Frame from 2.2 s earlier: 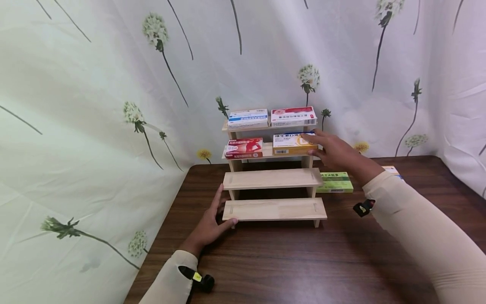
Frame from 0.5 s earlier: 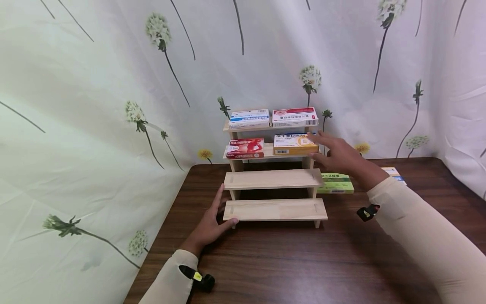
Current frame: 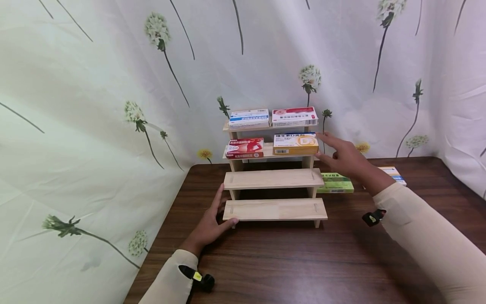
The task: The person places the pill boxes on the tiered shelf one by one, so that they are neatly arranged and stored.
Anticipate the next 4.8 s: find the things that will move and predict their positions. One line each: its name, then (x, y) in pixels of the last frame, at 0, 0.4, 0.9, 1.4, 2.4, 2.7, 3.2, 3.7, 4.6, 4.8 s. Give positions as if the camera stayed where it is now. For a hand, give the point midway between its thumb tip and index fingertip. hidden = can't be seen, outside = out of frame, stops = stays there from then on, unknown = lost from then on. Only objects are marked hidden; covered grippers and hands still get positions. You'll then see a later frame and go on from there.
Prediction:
right hand: (306, 144) (310, 146) (318, 151) (324, 154) (355, 159) (363, 161) (374, 162) (383, 164) (378, 172) (377, 173)

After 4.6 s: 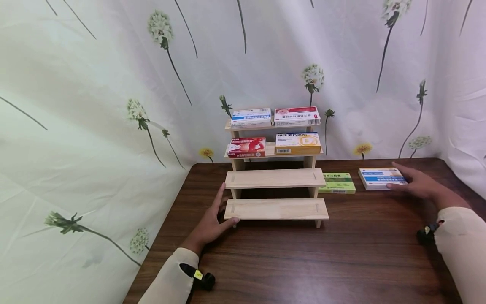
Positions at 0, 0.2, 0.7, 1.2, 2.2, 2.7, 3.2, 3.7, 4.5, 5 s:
white pill box with blue stripes: (383, 178) (383, 178) (383, 178) (383, 178) (383, 177) (384, 176) (383, 172) (381, 169) (376, 171) (373, 172)

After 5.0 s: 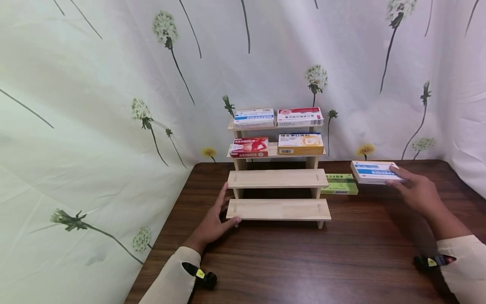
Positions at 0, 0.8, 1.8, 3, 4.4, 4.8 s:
white pill box with blue stripes: (377, 172) (372, 174) (354, 176) (309, 182) (276, 179) (269, 177)
right hand: (380, 171) (376, 173) (355, 175) (310, 183) (275, 181) (268, 180)

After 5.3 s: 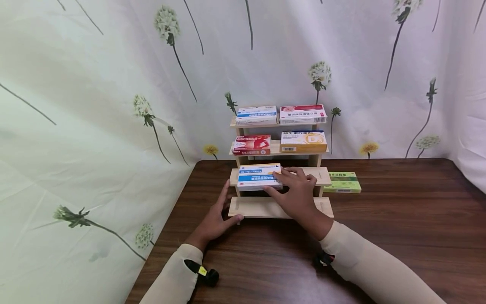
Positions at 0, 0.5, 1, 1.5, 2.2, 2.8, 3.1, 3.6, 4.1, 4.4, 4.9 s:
right hand: (258, 179) (251, 178) (250, 178) (250, 177) (250, 178) (250, 179) (249, 178) (250, 179) (252, 179) (259, 179) (271, 179)

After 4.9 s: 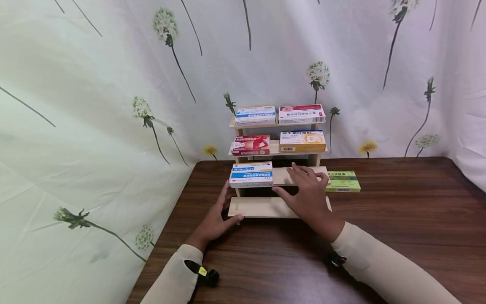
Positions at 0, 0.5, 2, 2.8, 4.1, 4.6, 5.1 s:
right hand: (270, 179) (282, 178) (327, 170) (334, 169) (333, 179) (334, 182) (336, 183)

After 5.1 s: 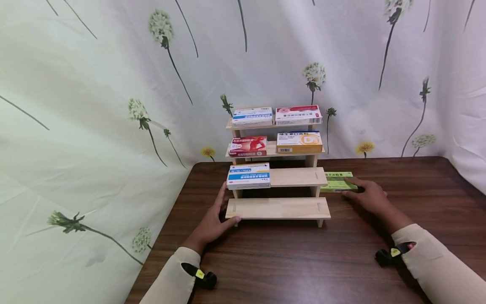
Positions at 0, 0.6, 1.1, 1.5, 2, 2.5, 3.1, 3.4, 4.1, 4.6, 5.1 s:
green pill box: (338, 182) (338, 182) (339, 182) (339, 182) (339, 181) (341, 180) (343, 175) (346, 172) (349, 165) (353, 164) (358, 165)
right hand: (334, 184) (336, 183) (336, 183) (332, 183) (333, 183) (336, 180) (342, 175) (345, 173) (347, 167) (351, 166) (358, 168)

